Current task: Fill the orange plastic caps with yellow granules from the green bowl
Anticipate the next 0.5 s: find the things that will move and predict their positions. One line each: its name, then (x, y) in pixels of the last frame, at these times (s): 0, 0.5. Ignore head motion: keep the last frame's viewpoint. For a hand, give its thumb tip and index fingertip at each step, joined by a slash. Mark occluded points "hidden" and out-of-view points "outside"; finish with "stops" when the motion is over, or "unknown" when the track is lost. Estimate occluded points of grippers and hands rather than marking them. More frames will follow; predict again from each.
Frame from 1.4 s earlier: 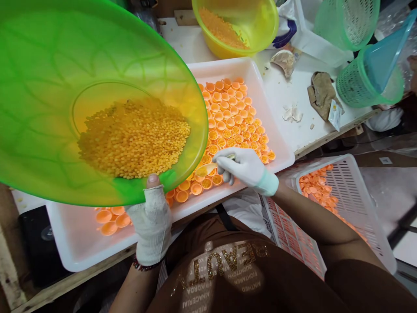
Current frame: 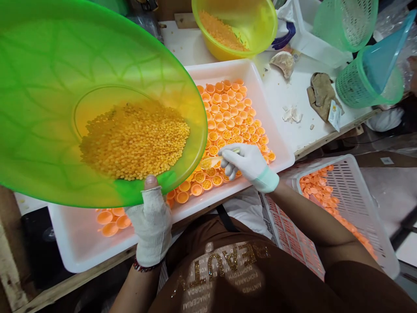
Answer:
small white plastic spoon: (212, 161) (208, 151)
right hand: (222, 153)/(218, 158) (219, 156)/(209, 154)

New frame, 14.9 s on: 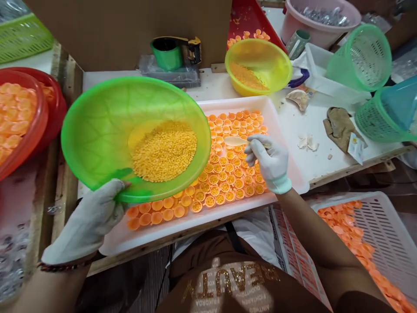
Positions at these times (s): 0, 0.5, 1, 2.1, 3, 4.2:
green bowl of yellow granules: hidden (92, 72) (126, 100) (115, 105) (121, 107) (122, 107)
small white plastic spoon: (240, 142) (198, 123) (185, 142) (208, 153) (178, 147) (177, 149)
right hand: (253, 141)/(248, 139) (203, 119)/(200, 125) (194, 134)/(194, 137) (214, 148)/(213, 154) (183, 138)/(183, 142) (181, 143)/(180, 150)

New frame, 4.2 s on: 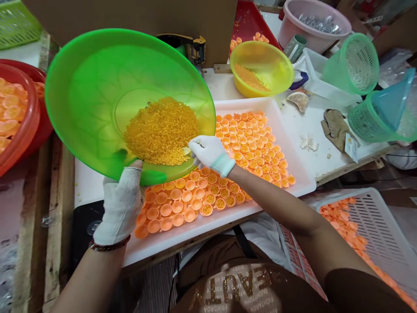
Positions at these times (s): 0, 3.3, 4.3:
green bowl of yellow granules: (132, 106) hidden (116, 101)
small white plastic spoon: (187, 150) (195, 147) (177, 152)
right hand: (192, 144)/(191, 151) (205, 137)/(207, 142) (181, 145)/(180, 149)

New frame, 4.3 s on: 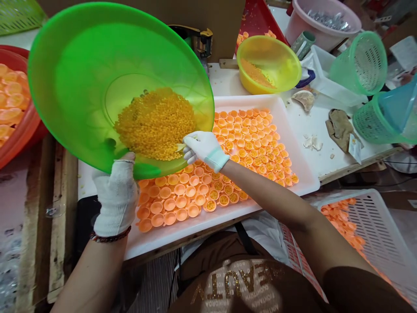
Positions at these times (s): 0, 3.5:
small white plastic spoon: (182, 146) (200, 161)
right hand: (186, 140)/(185, 143) (206, 152)/(206, 159)

